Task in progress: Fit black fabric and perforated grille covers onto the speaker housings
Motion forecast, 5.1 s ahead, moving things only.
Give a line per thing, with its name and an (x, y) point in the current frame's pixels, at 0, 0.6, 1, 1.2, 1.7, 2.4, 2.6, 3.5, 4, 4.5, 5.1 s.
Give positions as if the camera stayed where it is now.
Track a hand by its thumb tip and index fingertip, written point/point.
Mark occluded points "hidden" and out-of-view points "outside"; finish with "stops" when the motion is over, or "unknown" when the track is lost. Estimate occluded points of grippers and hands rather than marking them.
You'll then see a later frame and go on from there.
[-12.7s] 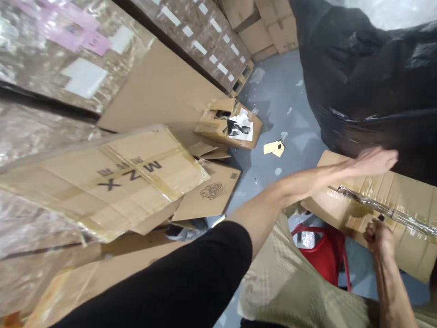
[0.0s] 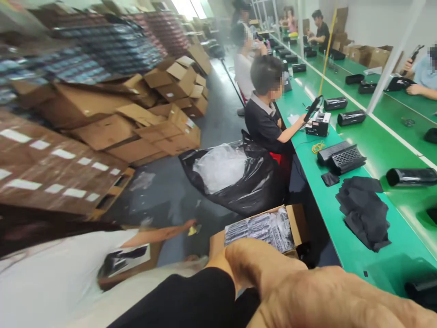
small yellow cutter: hidden (325, 214) (307, 163) stops
black perforated grille cover: hidden hidden hidden hidden outside outside outside (335, 229) (345, 214) (345, 214) (340, 228)
black fabric piece: hidden hidden hidden hidden hidden hidden hidden (354, 220) (361, 217) (354, 227) (337, 235)

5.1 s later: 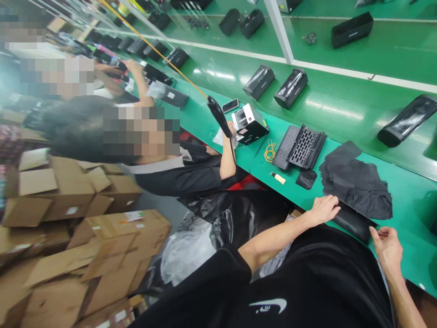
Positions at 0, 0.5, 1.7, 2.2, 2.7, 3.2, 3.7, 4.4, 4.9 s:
black perforated grille cover: (353, 223) (362, 223) (371, 224) (373, 224) (376, 223) (379, 221) (379, 220) (375, 216) (380, 213)
black fabric piece: (353, 221) (362, 222) (371, 223) (372, 223) (375, 222) (379, 221) (378, 220) (374, 216) (379, 214)
left hand: (340, 209)/(338, 206) (345, 202)/(339, 204) (353, 208)/(345, 199) (351, 206)/(345, 199) (354, 204)/(348, 198) (355, 207)/(349, 197) (355, 205)/(348, 195) (357, 198)/(349, 195) (361, 196)/(353, 192)
right hand: (371, 225)/(379, 231) (382, 225)/(386, 230) (396, 225)/(403, 232) (399, 224)/(402, 230) (402, 224)/(406, 229) (407, 226)/(412, 231) (405, 228)/(410, 228) (402, 222)/(406, 222) (411, 219)/(409, 219)

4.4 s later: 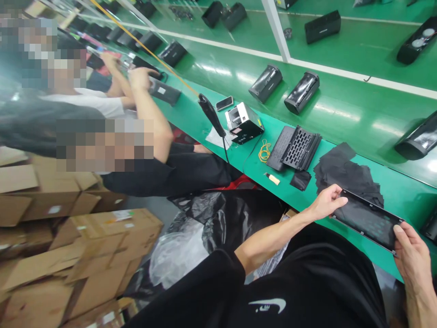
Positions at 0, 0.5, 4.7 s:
black perforated grille cover: (366, 220) (371, 218) (359, 186)
black fabric piece: (366, 219) (371, 217) (359, 186)
left hand: (349, 201)/(342, 198) (353, 199)/(346, 195) (341, 173)/(374, 181)
right hand: (392, 226)/(397, 225) (401, 223)/(400, 222) unknown

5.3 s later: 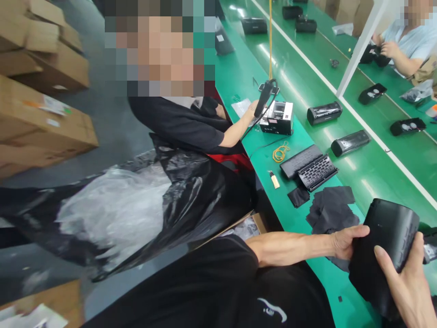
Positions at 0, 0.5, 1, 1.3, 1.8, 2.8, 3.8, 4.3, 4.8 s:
black perforated grille cover: (353, 223) (351, 209) (360, 261) (352, 274) (349, 278) hidden (345, 279) (333, 273) (357, 249)
black speaker housing: (384, 253) (366, 206) (371, 256) (363, 268) (361, 271) (382, 279) (355, 271) (340, 267) (354, 248)
left hand: (365, 231)/(379, 245) (351, 194)/(359, 198) (352, 223)/(366, 194) (347, 240)/(367, 213) (346, 245)/(364, 215) (349, 231)/(359, 241) (340, 250)/(349, 223) (336, 240)/(338, 223) (354, 213)/(349, 202)
right hand: (374, 244)/(416, 238) (341, 245)/(412, 261) (358, 287)/(390, 280) (356, 300)/(384, 290) (352, 305)/(382, 290) unknown

